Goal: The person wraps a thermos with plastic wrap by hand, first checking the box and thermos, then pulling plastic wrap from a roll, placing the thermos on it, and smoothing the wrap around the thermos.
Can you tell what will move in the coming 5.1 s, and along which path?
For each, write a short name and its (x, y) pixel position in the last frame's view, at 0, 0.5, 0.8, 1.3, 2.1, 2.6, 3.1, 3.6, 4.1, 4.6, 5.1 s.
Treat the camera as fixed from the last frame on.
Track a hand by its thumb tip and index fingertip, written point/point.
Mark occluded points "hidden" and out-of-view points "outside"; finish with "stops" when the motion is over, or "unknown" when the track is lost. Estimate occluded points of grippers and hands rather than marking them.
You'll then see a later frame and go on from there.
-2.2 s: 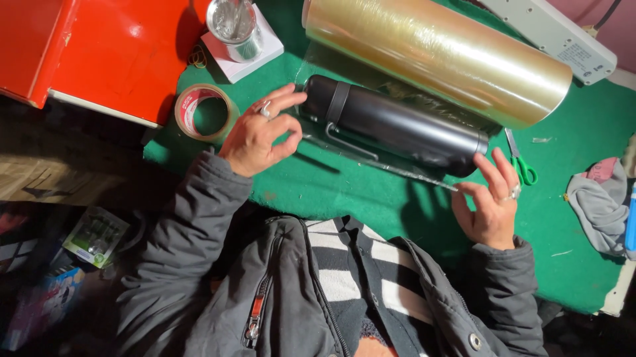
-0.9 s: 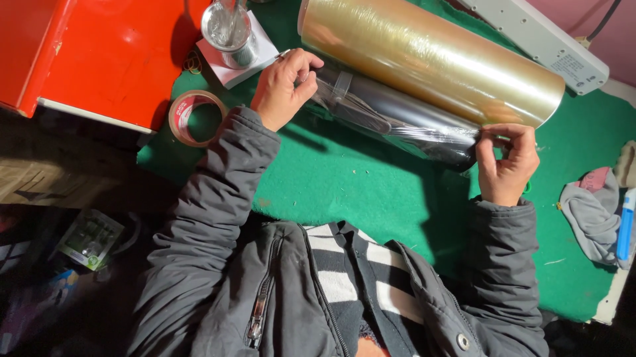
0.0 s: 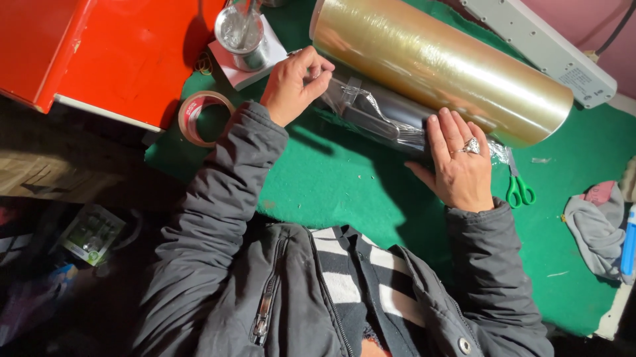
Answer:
black thermos: (397, 121) (397, 122) (399, 120) (398, 119) (399, 118) (400, 120) (394, 121) (395, 124) (392, 153) (377, 199) (378, 187)
roll of plastic wrap: (440, 65) (440, 65) (440, 65) (440, 65) (440, 65) (440, 65) (440, 65) (440, 65) (441, 88) (422, 130) (424, 119)
left hand: (328, 74)/(315, 71) (330, 63)/(312, 63) (330, 98)/(315, 90) (329, 68)/(324, 45) (339, 62)/(334, 54) (341, 149)/(352, 83) (328, 125)/(349, 69) (323, 119)/(344, 83) (318, 152)/(342, 108) (303, 190)/(311, 159) (306, 192)/(315, 153)
right hand: (414, 164)/(432, 118) (414, 164)/(435, 118) (415, 162)/(436, 118) (414, 162)/(435, 117) (415, 163)/(435, 117) (416, 167)/(434, 116) (418, 169)/(444, 112) (424, 169)/(446, 116) (424, 194)/(441, 142) (411, 240)/(426, 175) (419, 235)/(430, 177)

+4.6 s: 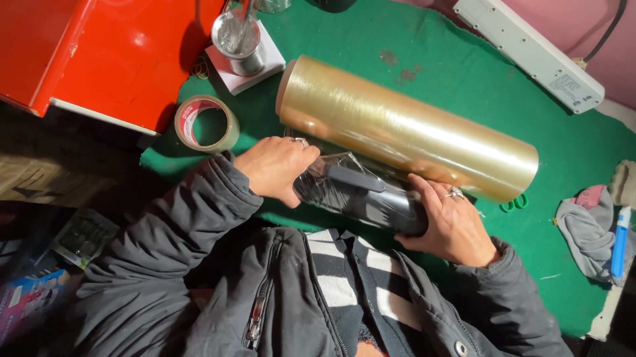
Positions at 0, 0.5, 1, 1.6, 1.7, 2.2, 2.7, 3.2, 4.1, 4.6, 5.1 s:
black thermos: (366, 196) (367, 185) (375, 177) (380, 175) (381, 175) (383, 171) stops
roll of plastic wrap: (408, 129) (410, 119) (421, 89) (425, 85) stops
left hand: (293, 190)/(301, 160) (297, 193)/(305, 154) (290, 183)/(296, 152) (361, 203)/(365, 122) (358, 201)/(363, 120) (351, 198)/(364, 123) (347, 193)/(362, 126) (336, 195)/(349, 121) (277, 166)/(275, 113) (331, 166)/(320, 123) (320, 171)/(291, 122)
right hand: (401, 237)/(413, 173) (408, 232)/(417, 175) (419, 212)/(427, 169) (423, 208)/(419, 160) (428, 210)/(422, 153) (441, 215)/(468, 149) (369, 193)/(409, 139) (392, 194)/(430, 153) (396, 192)/(432, 154) stops

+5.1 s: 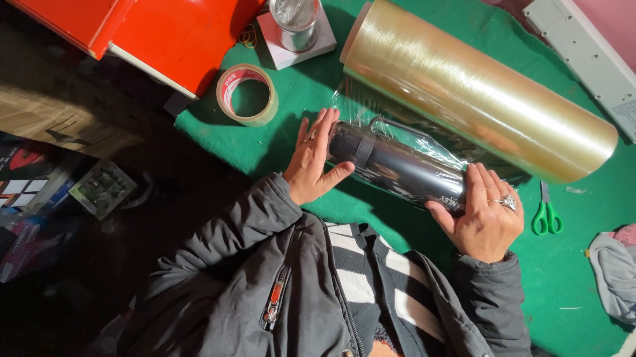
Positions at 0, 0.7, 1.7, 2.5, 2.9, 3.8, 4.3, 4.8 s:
black thermos: (411, 173) (410, 172) (411, 167) (415, 166) (416, 175) (420, 158) (425, 151) (425, 154)
roll of plastic wrap: (480, 92) (480, 92) (480, 92) (481, 100) (477, 111) (481, 91) (487, 83) (487, 83)
left hand: (350, 164)/(329, 109) (353, 193)/(372, 120) (336, 159)/(363, 115) (344, 160)/(365, 109) (347, 162)/(354, 125) (363, 112)/(357, 131) (366, 113)/(321, 117) (394, 145)/(397, 113)
right hand: (426, 199)/(472, 166) (423, 205)/(478, 161) (456, 216)/(482, 165) (463, 224)/(488, 168) (476, 237)/(479, 183) (493, 195)/(489, 171) (506, 179)/(504, 159) (483, 175)/(530, 149)

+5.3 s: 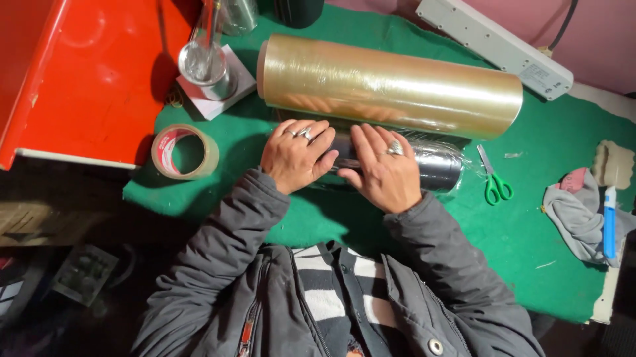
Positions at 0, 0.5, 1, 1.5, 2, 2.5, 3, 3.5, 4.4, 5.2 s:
black thermos: (370, 157) (366, 157) (364, 159) (363, 157) (359, 157) (356, 156) (358, 156) (363, 157) (362, 158) (364, 188)
roll of plastic wrap: (391, 86) (391, 86) (391, 86) (391, 86) (391, 86) (391, 86) (391, 86) (391, 86) (391, 86) (383, 114)
left hand: (335, 153)/(331, 132) (326, 147)/(312, 131) (300, 139)/(303, 129) (291, 140)/(297, 126) (270, 135)/(278, 121) (291, 154)/(274, 107) (290, 162)/(269, 121) (298, 202)/(305, 130) (285, 165)/(300, 122) (278, 198)/(291, 150)
right hand: (339, 173)/(358, 126) (388, 171)/(416, 134) (399, 172)/(424, 137) (404, 170)/(425, 137) (404, 169)/(425, 139) (403, 169)/(425, 139) (403, 169)/(425, 138) (393, 191)/(421, 141) (428, 188)/(434, 141) (439, 224)/(431, 168)

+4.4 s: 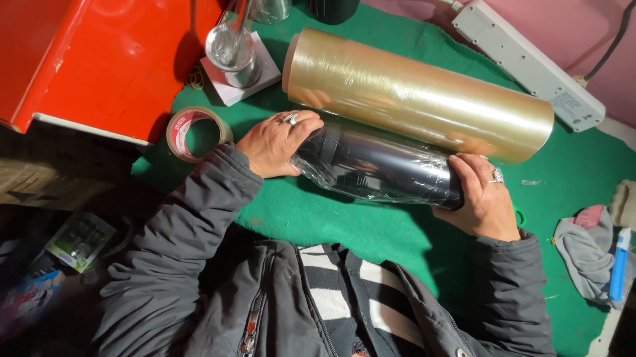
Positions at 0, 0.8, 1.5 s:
black thermos: (378, 166) (376, 196) (374, 191)
roll of plastic wrap: (418, 95) (407, 125) (411, 115)
left hand: (298, 163)/(320, 122) (289, 196)/(308, 150) (290, 189)/(305, 150)
right hand: (440, 204)/(453, 158) (447, 241)/(446, 184) (447, 233)/(444, 183)

